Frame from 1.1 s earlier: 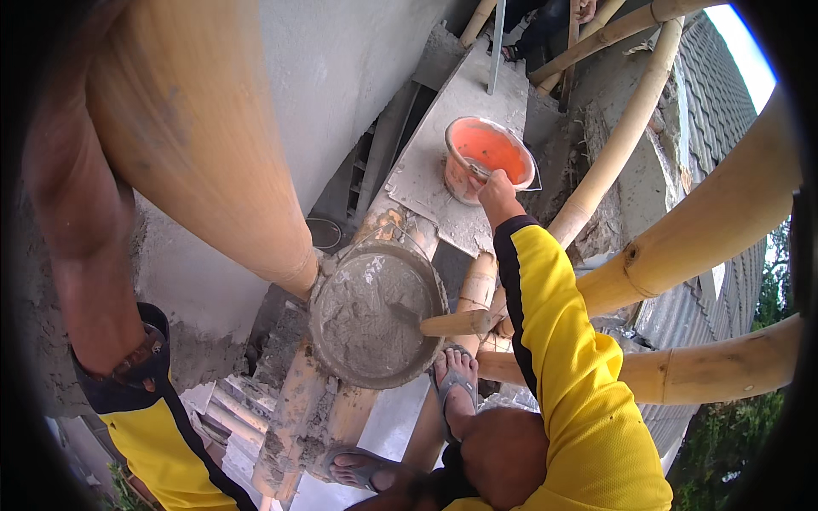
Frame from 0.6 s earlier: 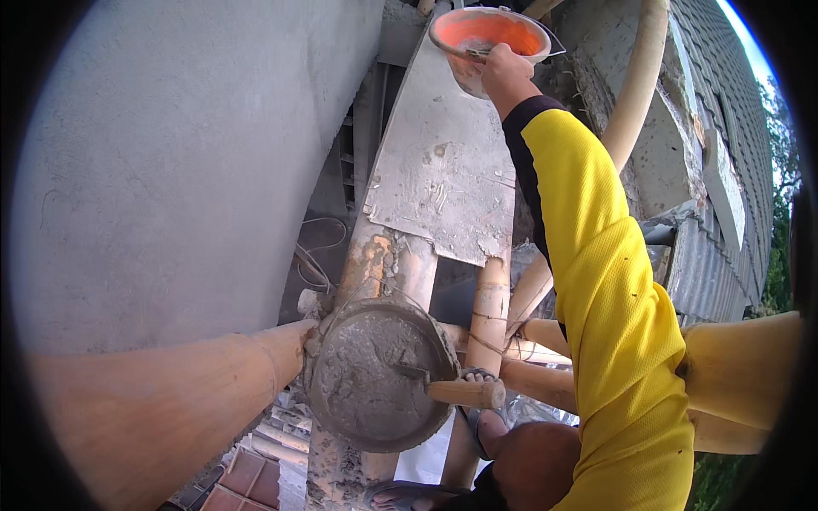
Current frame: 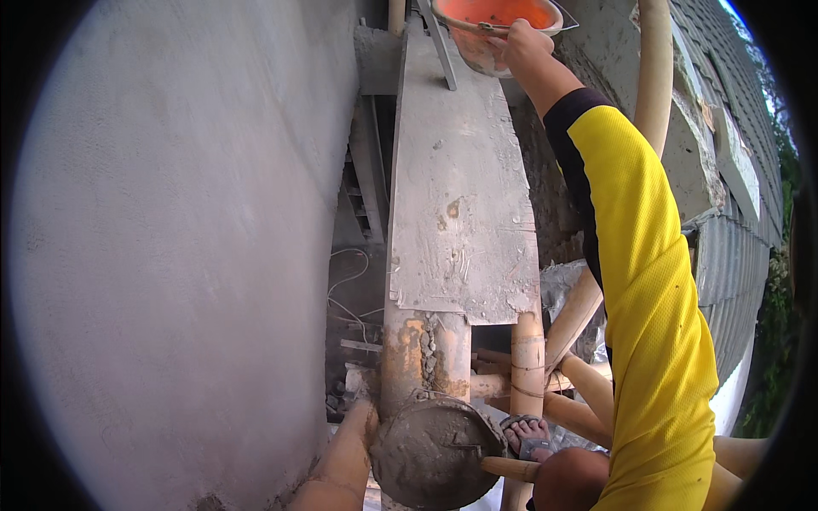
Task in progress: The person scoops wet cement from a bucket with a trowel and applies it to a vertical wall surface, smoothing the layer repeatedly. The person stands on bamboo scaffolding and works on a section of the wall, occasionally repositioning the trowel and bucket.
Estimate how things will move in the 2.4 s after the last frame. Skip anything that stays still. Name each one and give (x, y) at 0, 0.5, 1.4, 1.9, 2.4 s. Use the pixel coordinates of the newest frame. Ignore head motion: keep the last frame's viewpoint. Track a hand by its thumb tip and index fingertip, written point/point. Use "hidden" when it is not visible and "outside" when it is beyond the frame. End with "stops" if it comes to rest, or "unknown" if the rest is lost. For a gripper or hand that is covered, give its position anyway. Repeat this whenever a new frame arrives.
trowel with wooden handle: (492, 462) (492, 462) (492, 462) (483, 442) hidden
right hand: (513, 21)/(519, 28) outside (234, 456)/(250, 433) (488, 446)/(491, 421) (485, 408)/(489, 391)

